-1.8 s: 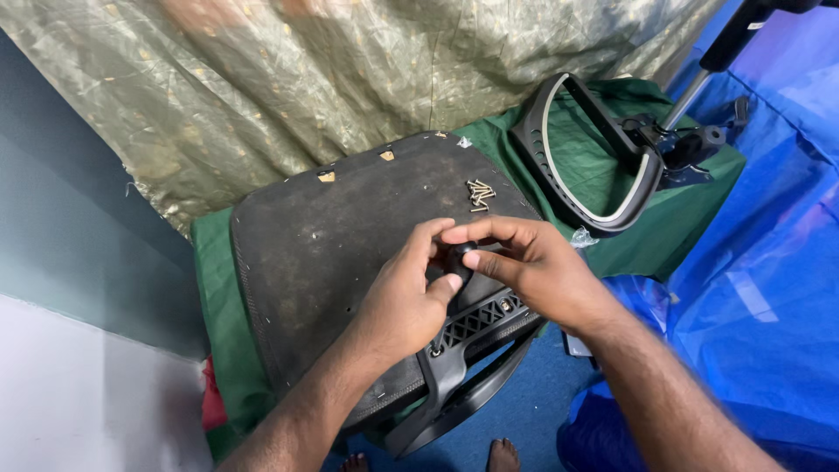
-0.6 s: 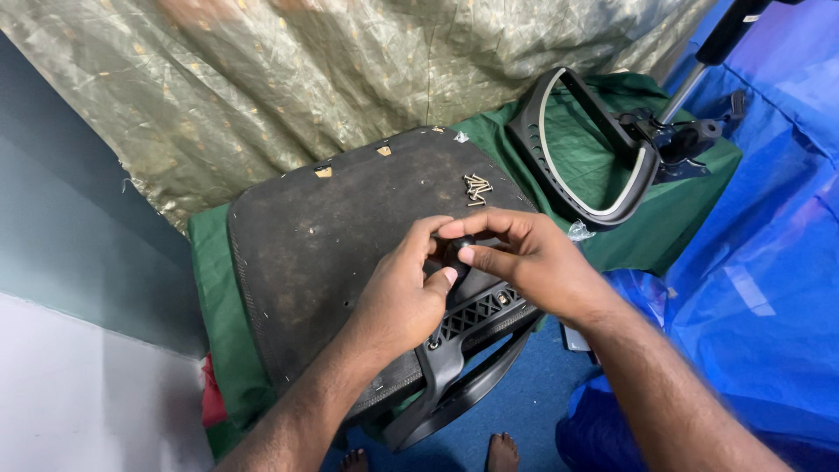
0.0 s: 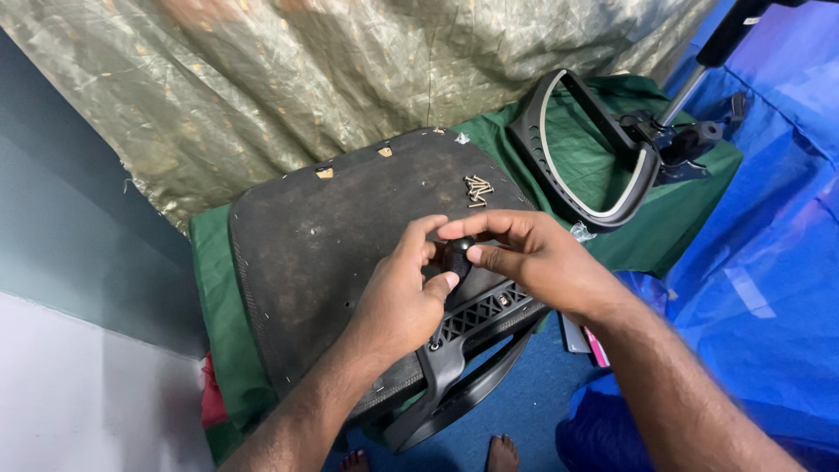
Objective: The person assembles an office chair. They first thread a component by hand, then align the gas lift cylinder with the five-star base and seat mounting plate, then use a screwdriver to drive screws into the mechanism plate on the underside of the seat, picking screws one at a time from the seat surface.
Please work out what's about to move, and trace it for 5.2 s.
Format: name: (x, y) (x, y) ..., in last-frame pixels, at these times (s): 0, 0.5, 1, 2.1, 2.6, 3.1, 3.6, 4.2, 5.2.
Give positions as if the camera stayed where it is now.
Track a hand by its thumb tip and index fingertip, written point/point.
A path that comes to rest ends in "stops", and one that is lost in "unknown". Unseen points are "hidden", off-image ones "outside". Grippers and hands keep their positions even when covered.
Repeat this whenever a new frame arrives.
left hand: (454, 278)/(443, 220) (462, 284)/(449, 233) (472, 284)/(452, 229) (472, 285)/(440, 216) (474, 283)/(445, 216) (467, 286)/(443, 217) (458, 281)/(442, 221) (454, 276)/(439, 221) (460, 285)/(436, 222)
right hand: (466, 258)/(442, 235) (464, 257)/(447, 241) (450, 267)/(454, 245) (447, 268)/(453, 240) (456, 263)/(448, 238) (458, 262)/(439, 236) (460, 263)/(440, 245) (464, 260)/(443, 235) (449, 265)/(455, 240)

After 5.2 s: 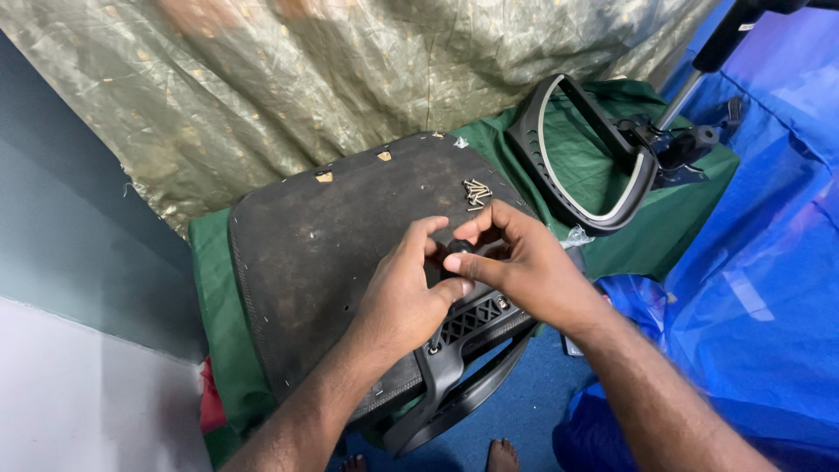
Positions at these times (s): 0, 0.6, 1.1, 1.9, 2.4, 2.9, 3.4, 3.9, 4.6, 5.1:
black-handled screwdriver: (456, 250) (459, 253) (460, 253) (454, 263) (454, 246) (459, 251) (456, 266) stops
left hand: (463, 285)/(439, 224) (463, 284)/(440, 223) (470, 287)/(441, 220) (463, 277)/(444, 221) (464, 279)/(442, 223) (466, 286)/(437, 218) (473, 278)/(443, 216) (469, 268)/(452, 212) (472, 278)/(446, 218) (462, 271)/(450, 216)
right hand: (453, 265)/(458, 241) (455, 268)/(461, 246) (450, 268)/(466, 244) (462, 255)/(449, 230) (444, 257)/(446, 237) (446, 261)/(453, 237) (460, 259)/(456, 237) (467, 251)/(449, 229) (457, 259)/(455, 239) (463, 256)/(448, 232)

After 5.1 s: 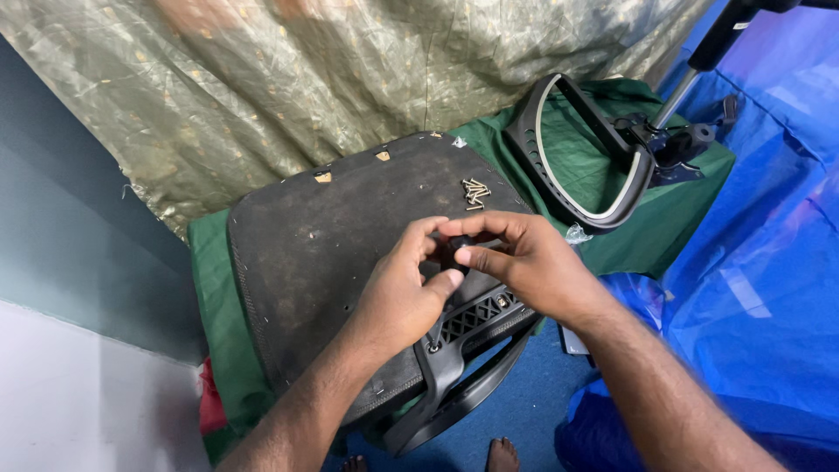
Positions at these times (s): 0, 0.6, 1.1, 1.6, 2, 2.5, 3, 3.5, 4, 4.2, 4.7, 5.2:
right hand: (460, 256)/(445, 232) (465, 250)/(449, 229) (461, 259)/(443, 232) (463, 256)/(445, 230) (451, 260)/(462, 241) (460, 259)/(458, 239) (463, 258)/(448, 233) (465, 256)/(451, 232) (470, 259)/(448, 236) (464, 255)/(461, 237) (462, 252)/(446, 234) (468, 257)/(443, 236)

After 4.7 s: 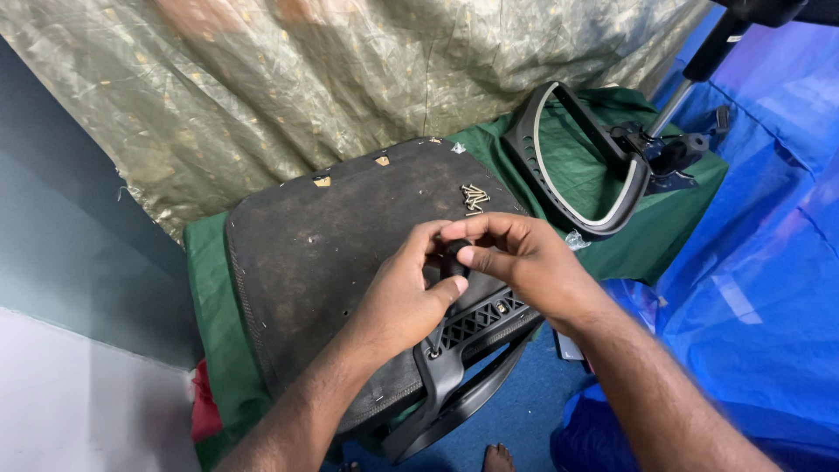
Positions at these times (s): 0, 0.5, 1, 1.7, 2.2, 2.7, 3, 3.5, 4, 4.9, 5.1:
black-handled screwdriver: (454, 266) (456, 265) (452, 264) (452, 264) (452, 267) (451, 265) (455, 257) (476, 272) (507, 249) (527, 224) (520, 207)
left hand: (463, 279)/(454, 228) (458, 279)/(445, 224) (452, 275)/(444, 218) (457, 274)/(444, 217) (450, 280)/(438, 224) (458, 283)/(443, 219) (471, 287)/(446, 226) (451, 301)/(434, 253) (450, 345)/(438, 308) (455, 317)/(446, 296) (451, 317)/(441, 295)
right hand: (462, 255)/(446, 238) (468, 260)/(443, 240) (460, 260)/(439, 237) (460, 259)/(439, 237) (461, 260)/(439, 232) (458, 267)/(437, 239) (445, 273)/(443, 248) (478, 248)/(473, 235) (531, 253)/(532, 243) (514, 256)/(523, 220) (525, 262)/(536, 223)

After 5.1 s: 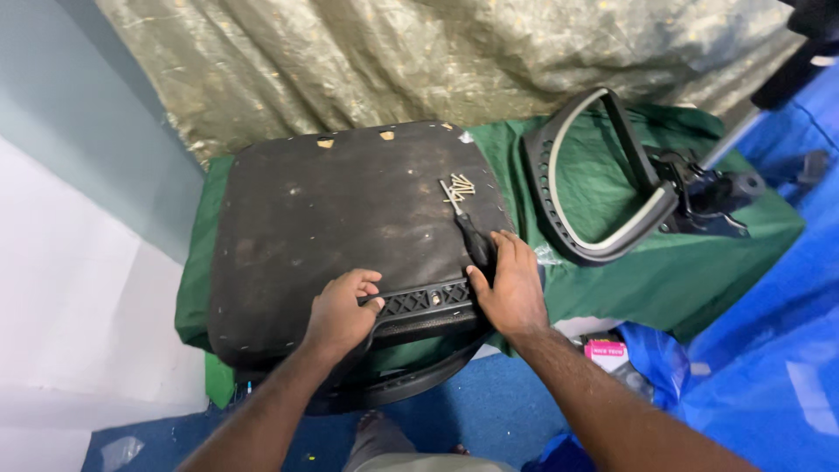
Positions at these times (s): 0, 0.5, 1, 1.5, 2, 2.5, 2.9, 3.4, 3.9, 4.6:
five-star chair base with gas lift and mounting plate: (787, 81) (787, 81) (787, 81) (787, 81) (787, 81) (787, 81) (787, 81) (715, 54) (716, 59) (745, 27)
left hand: (378, 303)/(377, 278) (442, 251)/(449, 237) (532, 217)/(540, 221) (634, 204)/(646, 211) (685, 193)/(701, 190) (651, 156)/(662, 155) (657, 116)/(641, 119) (704, 91)/(689, 105) (707, 90)/(698, 92) (734, 63)/(734, 58)
right hand: (472, 270)/(497, 231) (482, 252)/(520, 228) (540, 188)/(569, 158) (630, 184)/(656, 148) (699, 174)/(723, 130) (658, 140)/(683, 97) (688, 77)/(771, 25) (698, 26)/(718, 9) (708, 14)/(714, 2) outside

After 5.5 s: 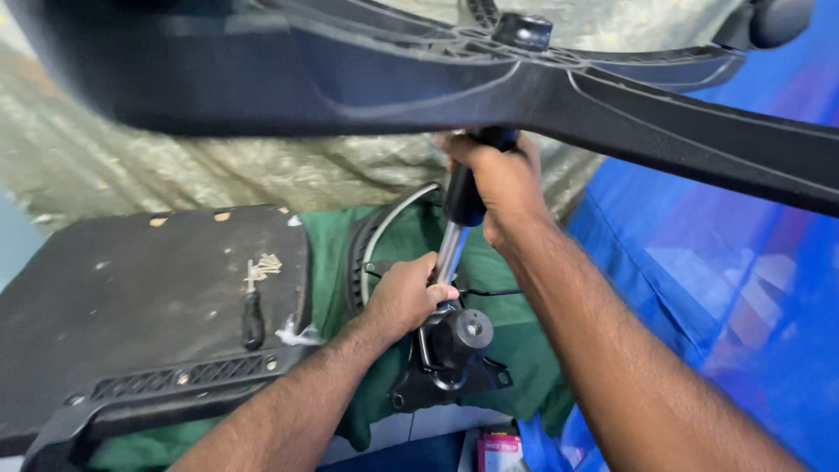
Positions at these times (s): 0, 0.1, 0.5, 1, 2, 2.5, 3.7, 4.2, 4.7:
five-star chair base with gas lift and mounting plate: (472, 181) (460, 184) (333, 190) outside outside (26, 237) (9, 249) (13, 235) outside
left hand: (459, 294)/(440, 276) (444, 300)/(422, 281) (303, 398)/(291, 329) outside (72, 402)/(4, 375) (46, 389)/(18, 357) (54, 378)/(26, 354) (50, 383)/(30, 365) (22, 419)/(8, 363)
right hand: (444, 143)/(455, 138) (427, 143)/(445, 141) (270, 156)/(291, 154) outside outside outside outside outside outside

